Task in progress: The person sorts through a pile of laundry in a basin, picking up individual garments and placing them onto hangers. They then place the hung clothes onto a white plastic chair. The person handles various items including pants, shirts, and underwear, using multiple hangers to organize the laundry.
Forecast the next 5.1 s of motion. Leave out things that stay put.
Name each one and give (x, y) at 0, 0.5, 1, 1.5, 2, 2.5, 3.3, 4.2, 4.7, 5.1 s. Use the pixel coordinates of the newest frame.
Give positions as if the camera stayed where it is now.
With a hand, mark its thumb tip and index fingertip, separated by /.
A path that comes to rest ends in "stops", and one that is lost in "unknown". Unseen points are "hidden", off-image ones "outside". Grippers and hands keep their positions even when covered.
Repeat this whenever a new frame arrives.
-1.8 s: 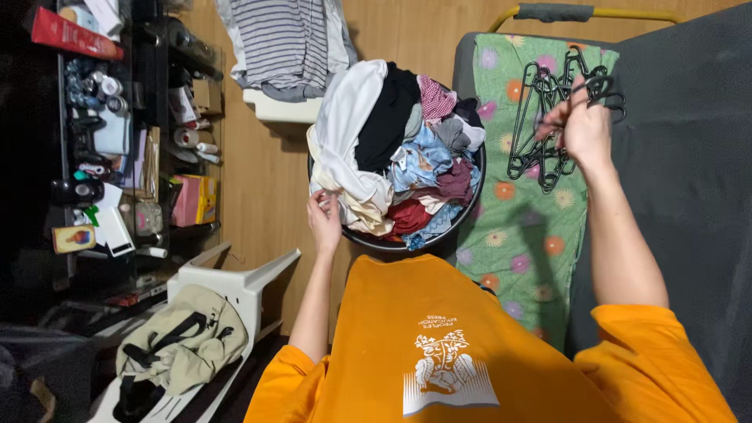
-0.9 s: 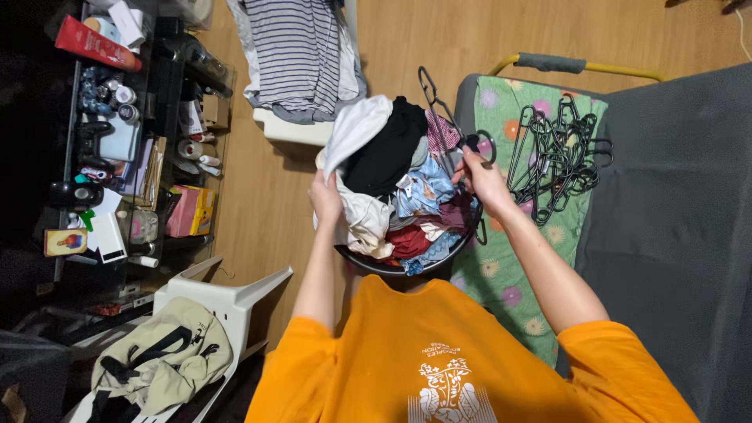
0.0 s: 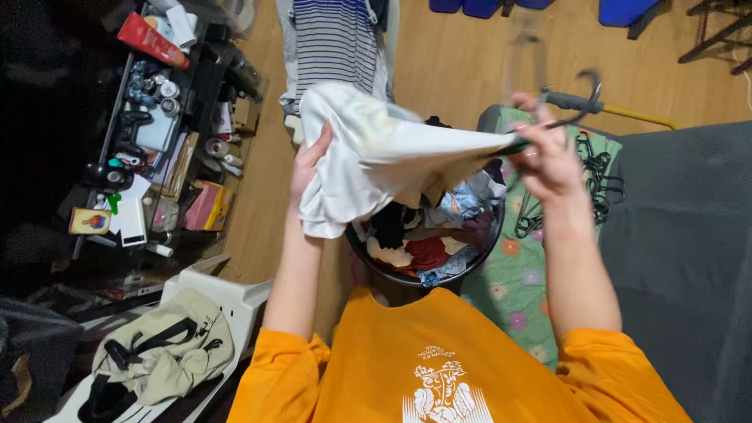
white shirt with green collar: (376, 153) (425, 203) (404, 200) (413, 204) (411, 203) (407, 186) (382, 180) (371, 188) (299, 134) (191, 50)
black plastic hanger: (535, 118) (508, 178) (447, 195) (501, 157) (498, 134) (511, 44) (476, 140) (400, 123) outside outside
left hand: (327, 121)/(346, 102) (378, 208)/(367, 195) (457, 185)/(452, 193) (416, 169)/(430, 152) (451, 114)/(445, 113) (412, 51)/(411, 68) (236, 77)/(253, 63) (171, 124)/(197, 132) (110, 35)/(95, 33) outside
right hand: (521, 133)/(523, 101) (494, 201)/(490, 192) (448, 229)/(448, 190) (503, 183)/(500, 183) (525, 151)/(503, 155) (548, 115)/(521, 123) (533, 119)/(510, 125) (435, 155)/(433, 150) outside/(250, 5) outside

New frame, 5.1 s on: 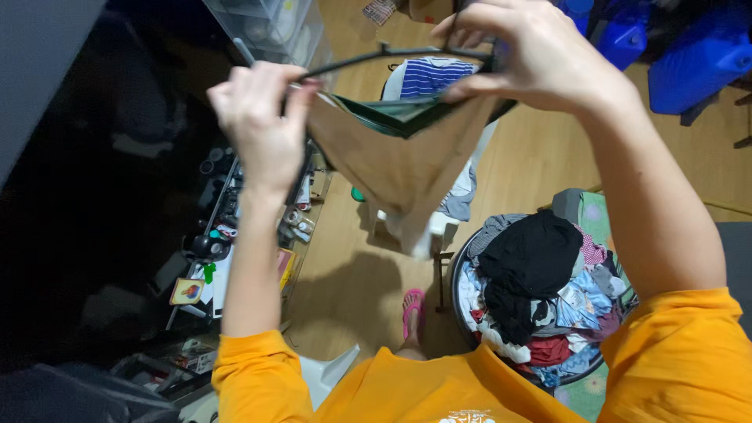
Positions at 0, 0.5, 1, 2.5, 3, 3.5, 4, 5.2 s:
white shirt with green collar: (405, 159) (405, 109) (453, 112) (439, 130) stops
black plastic hanger: (417, 54) (432, 26) (479, 15) (499, 77) stops
black collared shirt: (529, 268) (529, 268) (529, 268) (529, 268) (529, 268) (529, 268) (628, 299) (552, 289)
black plastic hanger: hidden hidden hidden (633, 270) (635, 270) (707, 262) (746, 211) (719, 304)
left hand: (316, 86)/(304, 80) (323, 55)/(313, 46) (421, 24)/(412, 20) (591, 241)/(577, 225) (582, 236)/(570, 222) (551, 272)/(539, 240) (636, 255)/(627, 241) (492, 284)/(478, 271)
right hand: (461, 85)/(455, 38) (532, 52)/(524, 41) (526, 46)/(529, 44) (631, 294)/(635, 294) (643, 280)/(646, 284) (707, 275)/(736, 247) outside (736, 270)/(716, 292)

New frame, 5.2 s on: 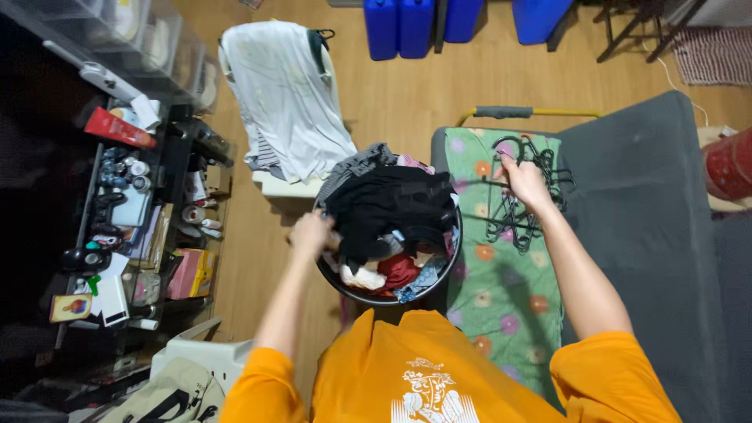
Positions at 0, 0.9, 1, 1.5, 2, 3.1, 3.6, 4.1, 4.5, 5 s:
black collared shirt: (388, 211) (373, 192) (361, 194) (341, 208) (233, 209) (236, 199) (177, 222) (159, 178) (166, 177) (192, 180)
black plastic hanger: (499, 188) (408, 155) (408, 173) (324, 128) (170, 94) (277, 131) (340, 137) (85, 50) (137, 125) (153, 129)
left hand: (331, 218)/(321, 210) (362, 137)/(370, 129) (331, 127)/(339, 120) (320, 182)/(278, 149) (135, 119)/(116, 114) (148, 186)/(148, 182) (87, 141)/(78, 173) (72, 102)/(59, 141) (32, 92)/(40, 123) (15, 104)/(25, 116)
right hand: (504, 156)/(497, 179) (400, 191)/(414, 160) (391, 181)/(394, 166) (303, 144)/(318, 134) (189, 174)/(181, 112) (288, 144)/(294, 143) (309, 150)/(322, 144) (126, 113)/(110, 128) (144, 133)/(135, 143) (175, 149)/(190, 153)

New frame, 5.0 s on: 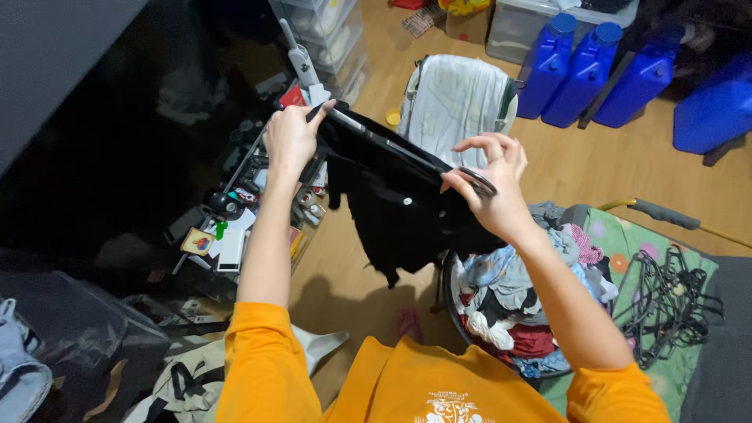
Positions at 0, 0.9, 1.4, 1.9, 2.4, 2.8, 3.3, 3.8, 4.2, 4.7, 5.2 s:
black collared shirt: (399, 200) (471, 157) (563, 129) (549, 68) (483, 99) (466, 126) (457, 134) stops
black plastic hanger: (429, 159) (532, 95) (609, 44) outside (517, 24) hidden hidden hidden hidden hidden hidden
black plastic hanger: hidden hidden hidden hidden hidden hidden hidden (634, 303) (650, 293) (724, 268) (719, 261)
left hand: (329, 104)/(317, 111) (436, 102)/(430, 88) (489, 63)/(497, 40) outside (446, 27)/(444, 31) (472, 90)/(469, 65) (590, 239)/(589, 230) (616, 279)/(615, 265) (622, 214)/(619, 206) (563, 262)/(556, 237) (488, 246)/(483, 239)
right hand: (448, 184)/(453, 190) (553, 154)/(552, 124) (713, 112)/(725, 97) (688, 11)/(693, 20) (566, 69)/(566, 68) (508, 121)/(516, 110) (599, 232)/(599, 230) (633, 314)/(652, 322) (652, 308)/(660, 308) (711, 290)/(751, 291) (722, 266)/(701, 269)

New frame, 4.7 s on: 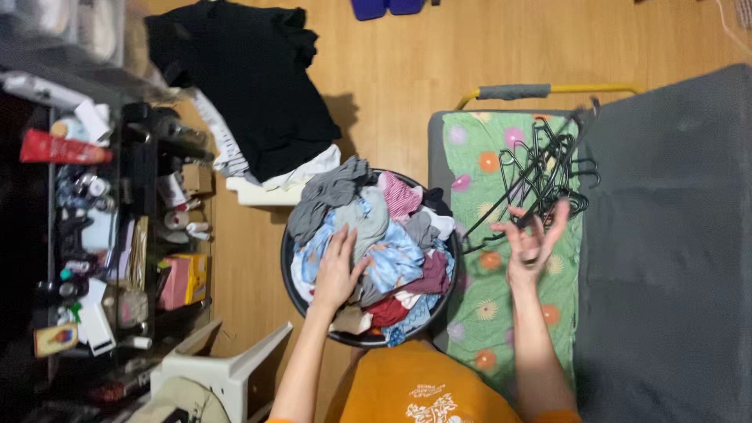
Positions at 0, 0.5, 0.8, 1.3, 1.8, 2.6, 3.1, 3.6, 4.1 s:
white shirt with blue print: (350, 320) (350, 320) (350, 320) (358, 321) (345, 322) outside outside (364, 263) (366, 275)
black plastic hanger: (529, 194) (481, 226) (505, 246) (424, 220) (387, 239) (400, 204) (435, 231) (469, 256) (458, 256)
left hand: (367, 257)/(353, 231) (315, 249)/(311, 240) (313, 293)/(314, 290) (364, 331)/(343, 315) (344, 333)/(331, 317) outside (137, 408)/(168, 371) (388, 302)/(371, 263) (378, 322)/(383, 301)
right hand: (519, 226)/(557, 212) (474, 242)/(472, 236) (526, 199)/(510, 235) (426, 223)/(425, 235) (387, 256)/(389, 255) (379, 248)/(397, 229) (386, 243)/(398, 222) (441, 264)/(460, 255) (443, 244)/(448, 244)

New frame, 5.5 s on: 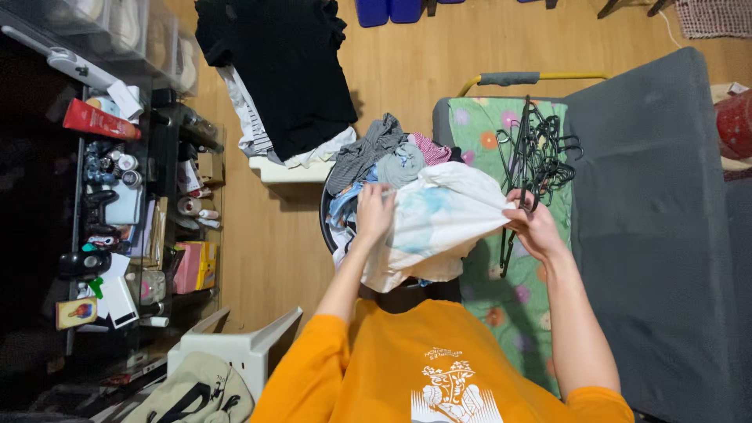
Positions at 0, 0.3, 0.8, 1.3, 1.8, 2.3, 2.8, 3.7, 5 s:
white shirt with blue print: (437, 223) (444, 223) (449, 235) (446, 239) (427, 230) (425, 267) (395, 252) (376, 247) (296, 34)
black plastic hanger: (521, 188) (525, 185) (532, 194) (534, 199) (513, 209) (562, 68) (436, 118) (385, 119) hidden
left hand: (396, 200)/(388, 191) (429, 250)/(417, 241) (417, 257)/(404, 223) (418, 230)/(410, 225) (368, 159)/(366, 166) (381, 234)/(389, 228) (297, 257)/(314, 250) (261, 213)/(231, 205) (162, 185)/(163, 178)
right hand: (507, 214)/(511, 205) (510, 214)/(514, 202) (517, 215)/(522, 205) (517, 216)/(522, 206) (501, 224)/(500, 218) (588, 108)/(543, 145) (457, 121)/(442, 146) (400, 149)/(412, 144) outside

